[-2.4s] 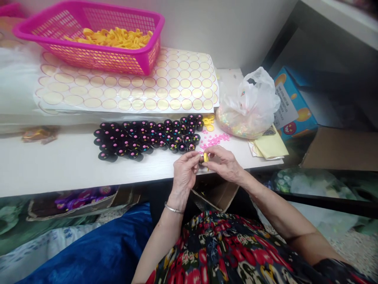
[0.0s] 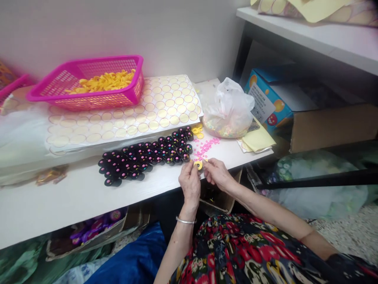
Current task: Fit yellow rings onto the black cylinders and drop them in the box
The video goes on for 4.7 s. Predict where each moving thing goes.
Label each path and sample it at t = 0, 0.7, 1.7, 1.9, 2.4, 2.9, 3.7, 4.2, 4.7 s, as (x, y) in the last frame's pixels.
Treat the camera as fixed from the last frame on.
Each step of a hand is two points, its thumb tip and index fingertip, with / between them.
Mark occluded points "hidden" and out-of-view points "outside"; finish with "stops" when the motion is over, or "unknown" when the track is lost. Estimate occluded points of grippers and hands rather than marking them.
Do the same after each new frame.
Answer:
black cylinder: (198, 167) (201, 170) (204, 177) (210, 181) hidden hidden (205, 190) hidden hidden
yellow ring: (198, 165) (202, 168) (205, 175) (211, 179) (220, 189) (220, 189) (216, 191) hidden hidden
left hand: (198, 165)/(196, 161) (199, 162)/(200, 163) (206, 180)/(204, 168) (214, 185)/(216, 171) (222, 193)/(226, 185) (224, 194)/(226, 188) (202, 192)/(203, 186) (183, 164)/(181, 166) (182, 165)/(181, 167)
right hand: (203, 160)/(205, 166) (198, 159)/(202, 165) (217, 172)/(203, 171) (213, 181)/(204, 171) (217, 195)/(209, 181) (220, 199)/(210, 184) (212, 199)/(207, 187) unknown

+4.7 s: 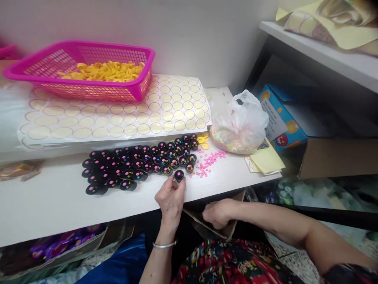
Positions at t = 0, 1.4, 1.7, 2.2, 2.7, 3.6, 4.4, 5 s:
black cylinder: (179, 176) (191, 184) (190, 184) (192, 182) (192, 181) (193, 183) (194, 189) (202, 206)
yellow ring: hidden (195, 188) (193, 192) (193, 181) (193, 180) (192, 178) (193, 185) (201, 201)
left hand: (183, 178)/(180, 179) (196, 187)/(196, 190) (193, 186)/(190, 185) (192, 177)/(189, 178) (192, 175)/(191, 177) (187, 177)/(186, 179) (193, 179)/(193, 187) (211, 212)/(204, 198)
right hand: (213, 225)/(210, 224) (203, 190)/(200, 197) (194, 200)/(193, 191) (192, 186)/(193, 185) (192, 184)/(191, 183) (193, 173)/(194, 179) (193, 177)/(195, 182) (209, 189)/(207, 200)

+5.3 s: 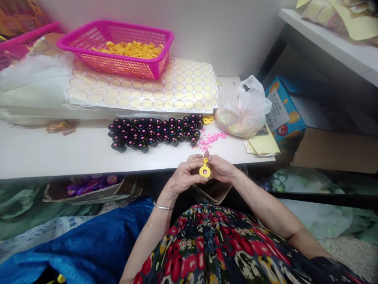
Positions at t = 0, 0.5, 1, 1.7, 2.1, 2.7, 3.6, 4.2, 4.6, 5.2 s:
black cylinder: (205, 172) (202, 178) (204, 179) (203, 182) (202, 183) hidden hidden hidden hidden hidden
yellow ring: (205, 170) (209, 178) (211, 178) (209, 182) (206, 185) hidden hidden hidden hidden hidden
black cylinder: (193, 142) (193, 142) (193, 142) (193, 142) (193, 142) (186, 144) (192, 151) (189, 153) (189, 151) (193, 151)
yellow ring: hidden hidden hidden hidden hidden hidden (207, 119) (191, 149) stops
left hand: (206, 181)/(208, 167) (212, 194)/(215, 174) (214, 189)/(217, 179) (210, 189)/(213, 181) (195, 164)/(197, 155) (191, 145)/(187, 144) (195, 154)/(191, 151) (192, 154)/(192, 153) (186, 148)/(189, 148) (190, 147)/(192, 147)
right hand: (207, 154)/(199, 166) (211, 185)/(198, 174) (212, 186)/(201, 175) (208, 191)/(197, 177) (204, 191)/(200, 185) (199, 190)/(199, 188) (209, 123)/(207, 119) (193, 151)/(192, 151) (192, 153)/(193, 152) (189, 153)/(191, 149)

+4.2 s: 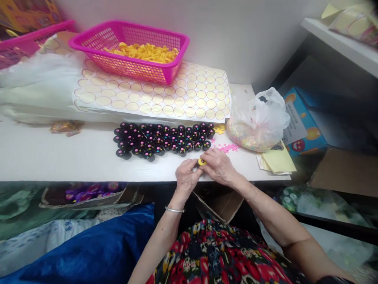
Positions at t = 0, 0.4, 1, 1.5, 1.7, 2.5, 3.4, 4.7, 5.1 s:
black cylinder: (198, 165) (198, 164) (202, 164) (203, 164) (202, 164) (202, 166) (202, 166) hidden (215, 200)
yellow ring: (201, 162) (201, 162) (203, 162) (203, 164) (202, 164) (202, 164) (202, 165) (223, 189) (223, 200)
left hand: (202, 167)/(201, 166) (197, 161)/(199, 160) (201, 159)/(203, 159) (201, 159)/(203, 160) (200, 158)/(202, 159) (201, 158)/(203, 161) (202, 158)/(204, 161) (226, 193)/(225, 192) (219, 202)/(224, 201)
right hand: (203, 165)/(202, 164) (201, 166)/(204, 165) (199, 166)/(200, 162) (202, 160)/(200, 162) (203, 159)/(200, 161) (200, 158)/(200, 162) (202, 166)/(203, 166) (221, 199)/(214, 182) (222, 212)/(210, 196)

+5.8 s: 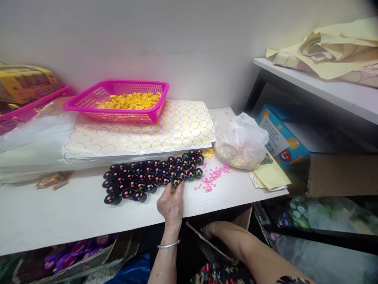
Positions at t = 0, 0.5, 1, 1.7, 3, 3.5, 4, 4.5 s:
black cylinder: (175, 184) (185, 191) (186, 194) (186, 193) (184, 199) (186, 196) stops
yellow ring: hidden hidden hidden (211, 159) (186, 207) (186, 193) stops
left hand: (181, 184)/(177, 193) (187, 193)/(184, 193) (189, 197)/(186, 195) (191, 197)/(186, 191) (184, 204)/(184, 203) (180, 191)/(182, 194) (185, 189)/(187, 200) (184, 188)/(187, 196)

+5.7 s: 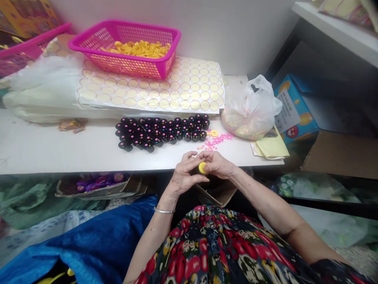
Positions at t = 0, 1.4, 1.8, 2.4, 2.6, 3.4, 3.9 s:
black cylinder: (203, 136) (203, 136) (203, 133) (204, 133) (203, 137) (194, 147) (195, 149)
yellow ring: (213, 133) (213, 133) (213, 133) (212, 132) (215, 129) (195, 147) (196, 149)
left hand: (208, 180)/(207, 163) (194, 144)/(193, 138) (204, 139)/(200, 133) (203, 137)/(204, 136) (202, 139)/(202, 136) (190, 145)/(192, 144) (194, 142)/(196, 146)

